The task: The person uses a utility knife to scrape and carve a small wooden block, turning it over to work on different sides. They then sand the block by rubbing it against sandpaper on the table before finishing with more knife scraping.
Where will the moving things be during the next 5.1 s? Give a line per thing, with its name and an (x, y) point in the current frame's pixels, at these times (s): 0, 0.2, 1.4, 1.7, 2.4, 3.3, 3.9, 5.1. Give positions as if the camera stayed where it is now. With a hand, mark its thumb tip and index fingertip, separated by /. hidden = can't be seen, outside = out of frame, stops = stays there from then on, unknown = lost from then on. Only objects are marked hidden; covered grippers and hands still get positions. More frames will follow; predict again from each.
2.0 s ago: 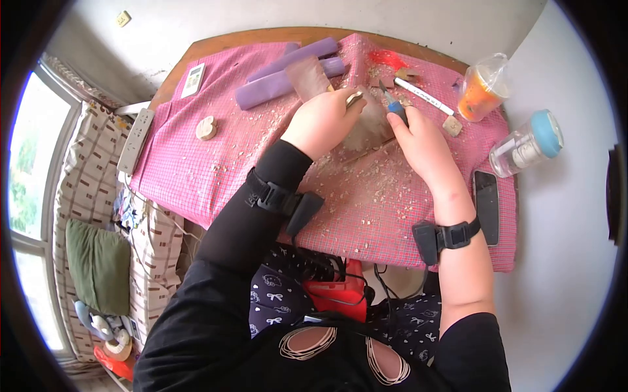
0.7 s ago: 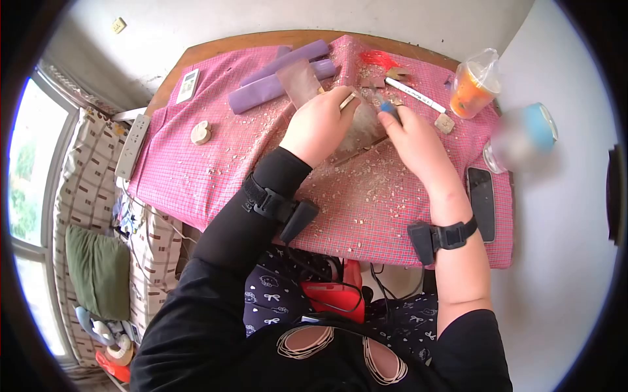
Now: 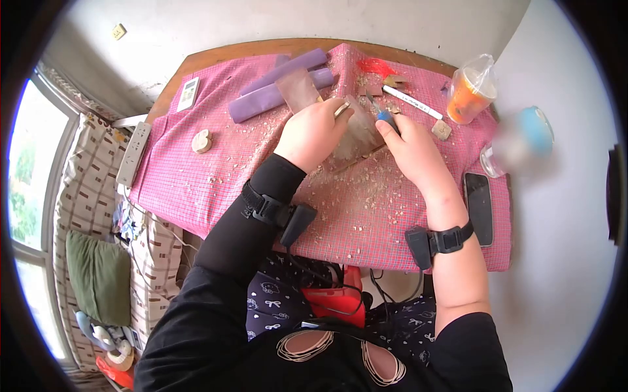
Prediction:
blue utility knife: (385, 119) (369, 128) (368, 128) (382, 120) (367, 127) (398, 111) (387, 127) hidden
small dark carved wooden block: (341, 110) (342, 112) (344, 114) (341, 113) (343, 111) (351, 115) (353, 105) hidden
worn brown sandpaper sheet: (351, 135) (351, 135) (351, 135) (351, 135) (351, 135) (351, 135) (351, 135) (316, 130)
left hand: (350, 114)/(341, 107) (349, 115)/(341, 107) (351, 118)/(344, 106) (348, 116)/(342, 115) (347, 117)/(342, 110) (352, 118)/(374, 134) (350, 98)/(371, 118) (308, 87)/(318, 87)
right hand: (380, 125)/(392, 131) (365, 130)/(365, 138) (365, 134)/(366, 150) (374, 126)/(389, 134) (364, 134)/(374, 142) (389, 113)/(385, 120) (393, 116)/(399, 103) (344, 118)/(348, 115)

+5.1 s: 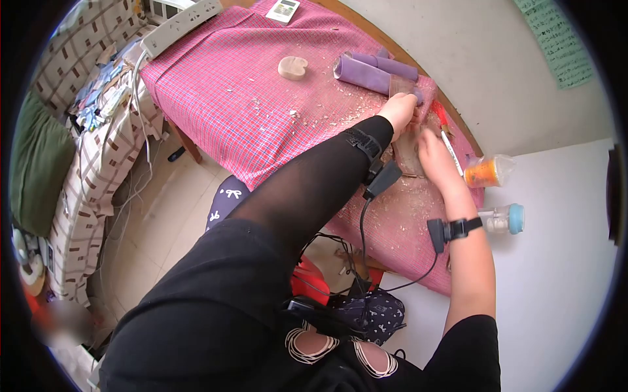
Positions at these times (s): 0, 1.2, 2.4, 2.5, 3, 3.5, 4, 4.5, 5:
worn brown sandpaper sheet: (408, 137) (411, 135) (404, 158) (402, 158) (412, 146) (411, 153) (419, 141) (414, 149) (420, 143)
left hand: (414, 100)/(418, 105) (401, 70)/(390, 64) (403, 122)/(398, 119) stops
right hand: (421, 140)/(421, 138) (439, 163)/(442, 159) (410, 144)/(412, 141) (411, 149)/(414, 146) (407, 168)/(411, 165) (413, 177)/(416, 175) (409, 163)/(411, 159) (411, 169)/(413, 165) (406, 158)/(408, 153)

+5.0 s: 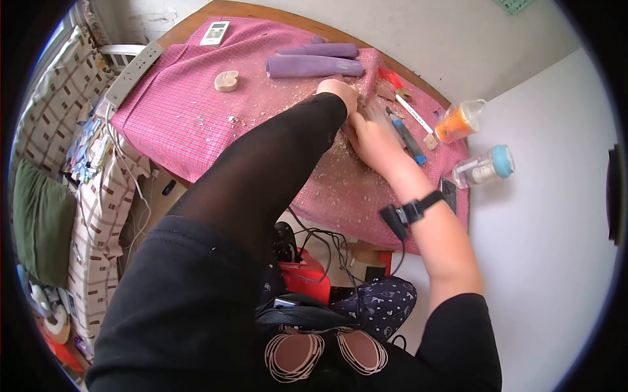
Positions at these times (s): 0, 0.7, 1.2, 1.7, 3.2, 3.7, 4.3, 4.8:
worn brown sandpaper sheet: (369, 112) (367, 118) (366, 122) (352, 136) (357, 136) (361, 127) (358, 140) (361, 127)
right hand: (352, 128)/(353, 123) (356, 132)/(358, 127) (367, 148)/(368, 146) (357, 117)/(358, 114) (356, 124)/(359, 120) (362, 146)/(362, 140) (355, 119)/(357, 116) (400, 139)/(397, 143)

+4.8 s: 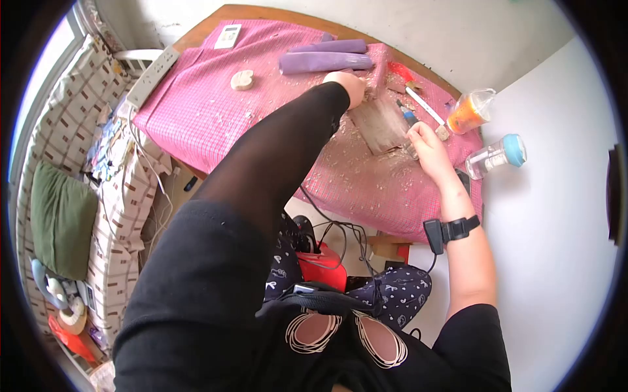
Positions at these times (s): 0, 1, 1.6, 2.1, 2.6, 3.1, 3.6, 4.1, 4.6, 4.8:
blue utility knife: (409, 118) (409, 118) (409, 118) (420, 119) (431, 103) (422, 111) (419, 112) stops
small dark carved wooden block: hidden (421, 102) (409, 99) (403, 104) (398, 97) (395, 94) (394, 93) (386, 91) (390, 89) (387, 93)
worn brown sandpaper sheet: (373, 120) (400, 123) stops
left hand: (356, 93)/(354, 89) (408, 113)/(425, 89) (407, 106)/(405, 99) (402, 111)/(404, 108) (403, 103)/(410, 100) (411, 106)/(403, 94) (415, 106)/(400, 95) (403, 97)/(393, 92) (408, 93)/(395, 91) (407, 101)/(395, 96)
right hand: (409, 130)/(407, 134) (424, 100)/(418, 101) (416, 104)/(410, 98) (418, 130)/(425, 126) (427, 113)/(422, 106) (416, 116)/(411, 109) (411, 119)/(406, 108) (402, 115)/(408, 111) (407, 113)/(409, 113) (405, 117)/(402, 109)

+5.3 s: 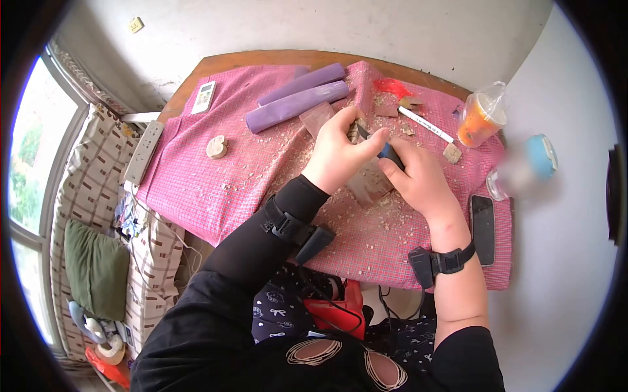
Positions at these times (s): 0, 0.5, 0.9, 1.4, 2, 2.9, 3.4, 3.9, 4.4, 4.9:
blue utility knife: (387, 151) (385, 149) (389, 153) (389, 151) (389, 152) (387, 152) (403, 133) (406, 143) (410, 144) (419, 142)
small dark carved wooden block: (354, 130) (354, 129) (356, 133) (355, 131) (356, 131) (358, 131) (361, 130) (371, 129) (380, 140) (377, 134)
left hand: (380, 132)/(362, 130) (380, 128)/(362, 127) (380, 134)/(363, 135) (380, 133)/(361, 130) (380, 133)/(362, 132) (385, 134)/(363, 134) (384, 135)/(367, 125) (377, 132)/(375, 121) (386, 150)/(386, 140) (376, 131)/(389, 137)
right hand: (380, 159)/(387, 147) (378, 159)/(394, 152) (378, 164)/(387, 149) (378, 162)/(393, 154) (376, 162)/(395, 155) (374, 159)/(389, 153) (393, 139)/(400, 141) (398, 138)/(391, 139) (392, 144)/(391, 140) (399, 138)/(394, 132)

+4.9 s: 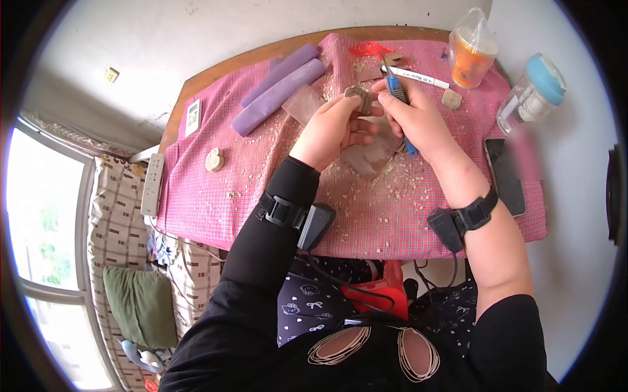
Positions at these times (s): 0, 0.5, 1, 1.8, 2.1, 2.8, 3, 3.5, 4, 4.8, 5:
blue utility knife: (396, 93) (399, 91) (388, 96) (383, 101) (380, 104) (399, 92) (399, 92) (400, 91) (398, 89) (407, 87) (406, 88)
small dark carved wooden block: (358, 100) (331, 88) (336, 89) (335, 88) (334, 87) (337, 90) (330, 89) (330, 88) (312, 84) (324, 93) (320, 91)
left hand: (355, 97)/(373, 99) (313, 85)/(351, 82) (318, 86)/(359, 84) (316, 85)/(359, 82) (314, 84)/(357, 80) (319, 88)/(357, 83) (311, 87)/(349, 79) (310, 84)/(347, 78) (297, 86)/(327, 71) (305, 91)/(329, 80) (296, 90)/(323, 76)
right hand: (379, 97)/(374, 92) (383, 91)/(380, 94) (375, 101)/(374, 102) (370, 112)/(372, 107) (368, 113)/(371, 110) (386, 96)/(389, 95) (383, 96)/(385, 99) (382, 94)/(383, 98) (382, 94)/(385, 99) (389, 90)/(391, 97) (388, 89)/(391, 96)

